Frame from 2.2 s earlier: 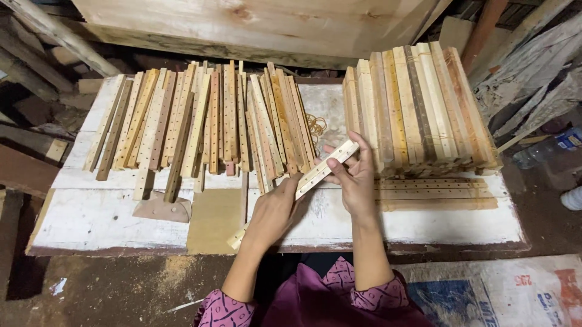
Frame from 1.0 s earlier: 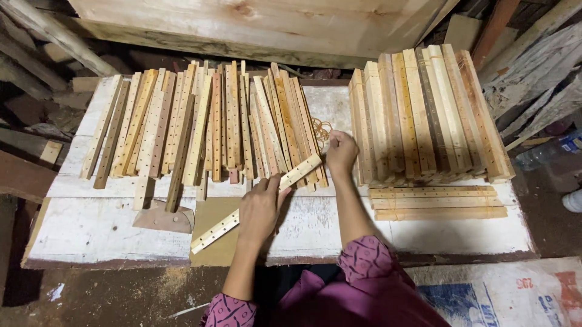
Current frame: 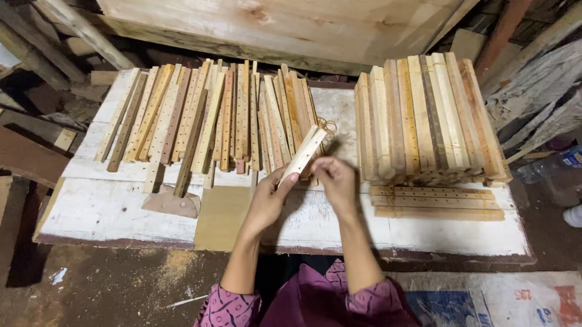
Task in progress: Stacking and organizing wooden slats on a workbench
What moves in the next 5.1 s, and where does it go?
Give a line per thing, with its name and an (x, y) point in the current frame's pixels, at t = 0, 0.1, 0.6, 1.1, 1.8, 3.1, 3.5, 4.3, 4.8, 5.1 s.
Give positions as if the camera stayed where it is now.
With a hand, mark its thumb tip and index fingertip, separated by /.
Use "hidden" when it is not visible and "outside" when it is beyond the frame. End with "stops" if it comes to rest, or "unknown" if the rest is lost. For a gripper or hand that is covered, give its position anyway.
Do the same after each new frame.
bundle of pale drilled wooden slats: (291, 173) (299, 174) (312, 187) (278, 209) (292, 234) (276, 192) (255, 199) (253, 201) (267, 211) (269, 210)
tan rubber band: (315, 165) (314, 173) (325, 182) (334, 176) (340, 225) (226, 230) (214, 230) (212, 231) (220, 228) (228, 245)
tan rubber band: hidden hidden hidden hidden hidden hidden hidden (326, 148) (329, 179) (307, 190)
left hand: (300, 177)/(301, 173) (305, 176)/(310, 174) (311, 194)/(317, 195) (309, 202)/(301, 185) (316, 233)/(317, 217) (291, 191)/(289, 173) (284, 189)/(276, 176) (281, 195)/(272, 186) (301, 208)/(290, 197) (297, 197)/(281, 191)
right hand: (317, 166)/(316, 161) (311, 175)/(317, 166) (333, 190)/(342, 183) (325, 195)/(321, 175) (347, 182)/(324, 182) (334, 162)/(345, 139) (326, 149)/(326, 135) (322, 146)/(321, 143) (326, 182)/(333, 170) (318, 211)/(320, 224)

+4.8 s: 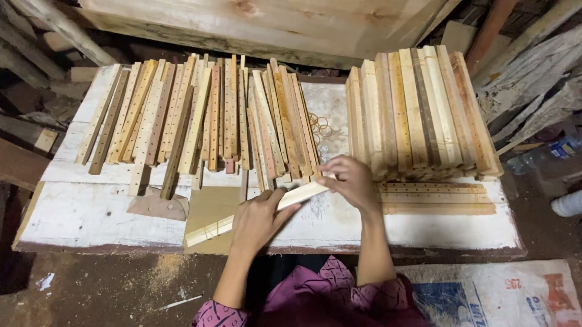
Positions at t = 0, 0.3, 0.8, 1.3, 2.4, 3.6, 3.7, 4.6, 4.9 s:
bundle of pale drilled wooden slats: (259, 212) (259, 210) (255, 217) (256, 206) (455, 208) (432, 185) stops
pale wooden slat: hidden hidden hidden hidden hidden (260, 120) (260, 120) (259, 128) (242, 145)
tan rubber band: (211, 231) (220, 248) (205, 233) (208, 241) hidden hidden hidden hidden hidden
tan rubber band: (322, 177) (300, 189) (313, 194) (301, 174) (498, 214) hidden hidden hidden hidden
left hand: (294, 207)/(282, 196) (289, 196)/(273, 190) (297, 212)/(282, 206) (289, 200)/(278, 197) (399, 207)/(404, 192) (286, 198)/(262, 182) (285, 208)/(256, 181) (260, 180)/(265, 186) (255, 175)/(260, 178)
right hand: (319, 180)/(326, 167) (311, 209)/(314, 222) (327, 184)/(323, 167) (320, 170)/(324, 141) (479, 216)/(514, 203) (316, 180)/(318, 171) (285, 181)/(292, 169) (278, 179)/(283, 165) (271, 184)/(271, 177)

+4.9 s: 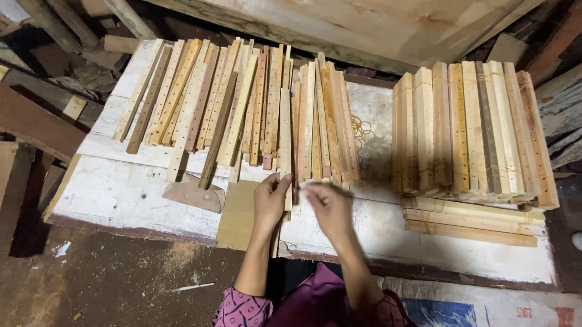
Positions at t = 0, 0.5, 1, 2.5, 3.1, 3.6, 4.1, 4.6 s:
pale wooden slat: (286, 148) (284, 150) (282, 152) (317, 234) (314, 229) (250, 238) (274, 157) (258, 141)
whitish drilled wooden slat: (309, 118) (309, 118) (300, 119) (309, 235) (319, 241) (253, 247) (276, 164) (262, 149)
yellow-brown drilled wooden slat: (316, 132) (320, 124) (312, 107) (301, 136) (311, 123) (293, 134) (273, 124) (273, 124)
left hand: (289, 177)/(293, 181) (284, 183)/(286, 182) (283, 183)/(285, 183) (317, 278)/(298, 249) (298, 303)/(281, 258) (232, 268)/(214, 249) (269, 205)/(261, 199) (262, 191)/(253, 186)
right hand: (304, 190)/(305, 182) (319, 162)/(320, 148) (312, 176)/(304, 142) (313, 230)/(314, 205) (309, 186)/(330, 144) (292, 175)/(298, 146) (315, 177)/(310, 159) (312, 156)/(312, 151)

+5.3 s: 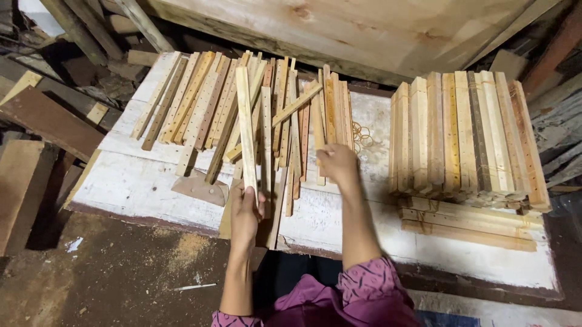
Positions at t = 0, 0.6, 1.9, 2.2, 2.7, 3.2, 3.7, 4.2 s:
pale wooden slat: (246, 132) (297, 154) (313, 196) (297, 203) (290, 207) stops
light orange drilled wooden slat: (318, 132) (330, 151) (315, 192) (299, 200) (292, 203) (291, 203) (290, 204) (290, 208)
tan rubber band: hidden hidden hidden hidden hidden (365, 144) (365, 167) (348, 190)
left hand: (249, 190)/(254, 184) (301, 205)/(297, 191) (290, 217)/(289, 195) (327, 199)/(330, 182) (324, 201)/(320, 185) stops
right hand: (318, 158)/(321, 161) (325, 213)/(325, 201) (365, 172)/(373, 161) (349, 182)/(373, 166) (375, 166)/(369, 154) (363, 151)/(363, 151) (373, 165)/(370, 151) (337, 206)/(337, 213)

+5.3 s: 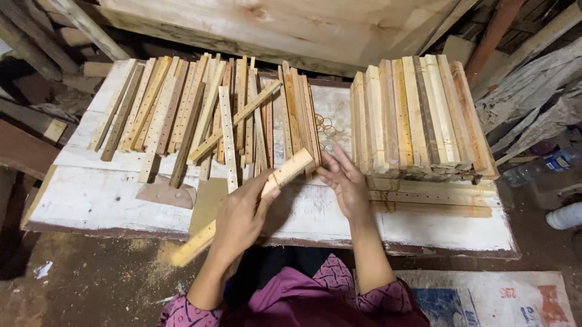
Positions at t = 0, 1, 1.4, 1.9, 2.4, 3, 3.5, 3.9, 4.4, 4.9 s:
pale wooden slat: (244, 209) (280, 168) (265, 188) (253, 184) (252, 186) (265, 195) (275, 209) (267, 222) (314, 221) (388, 224)
light orange drilled wooden slat: (244, 207) (282, 170) (266, 192) (255, 188) (253, 191) (265, 198) (276, 211) (267, 224) (314, 223) (387, 226)
tan rubber band: (276, 180) (304, 137) (224, 213) (214, 215) (214, 215) (220, 214) (235, 234) (252, 235) (271, 235) (348, 223)
tan rubber band: hidden hidden hidden (327, 125) (322, 129) (326, 164) (325, 180) (312, 199) (355, 209) hidden
left hand: (276, 194)/(274, 175) (299, 164)/(290, 148) (288, 184)/(288, 165) (278, 176)/(266, 170) (279, 178)/(265, 173) (293, 194)/(285, 177) (303, 202)/(304, 178) (296, 217)/(292, 197) (336, 219)/(329, 208) (408, 226)/(415, 215)
right hand: (334, 167)/(336, 149) (323, 177)/(321, 168) (319, 153)/(335, 132) (328, 125)/(335, 125) (322, 130)/(326, 125) (319, 172)/(327, 156) (371, 184)/(345, 167) (319, 181)/(309, 182) (344, 221)/(351, 195) (430, 238)/(432, 239)

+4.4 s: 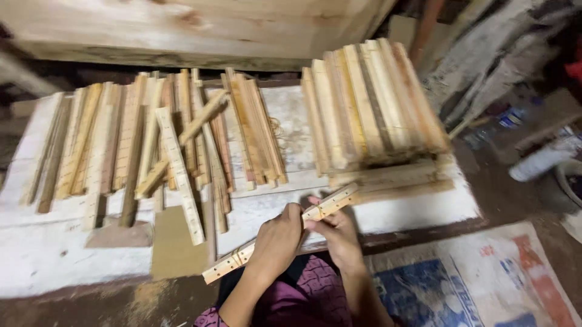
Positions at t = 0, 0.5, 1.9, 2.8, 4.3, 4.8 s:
pale wooden slat: (280, 233) (354, 218) (394, 182) stops
whitish drilled wooden slat: (180, 176) (180, 176) (180, 176) (147, 153) (212, 176) (259, 170)
light orange drilled wooden slat: (280, 235) (354, 220) (394, 185) stops
beige wooden slat: (212, 150) (212, 150) (212, 150) (212, 150) (227, 186) (276, 174)
tan rubber band: (238, 258) (318, 226) hidden hidden hidden hidden
left hand: (302, 226)/(293, 217) (376, 215)/(380, 203) (334, 181)/(333, 188) (176, 196)/(162, 192) (225, 214)/(221, 203) (246, 245)/(238, 209)
right hand: (310, 227)/(314, 198) (400, 221)/(402, 221) (441, 181)/(460, 179) (201, 194)/(202, 171) (231, 239)/(233, 225) (267, 193)/(263, 171)

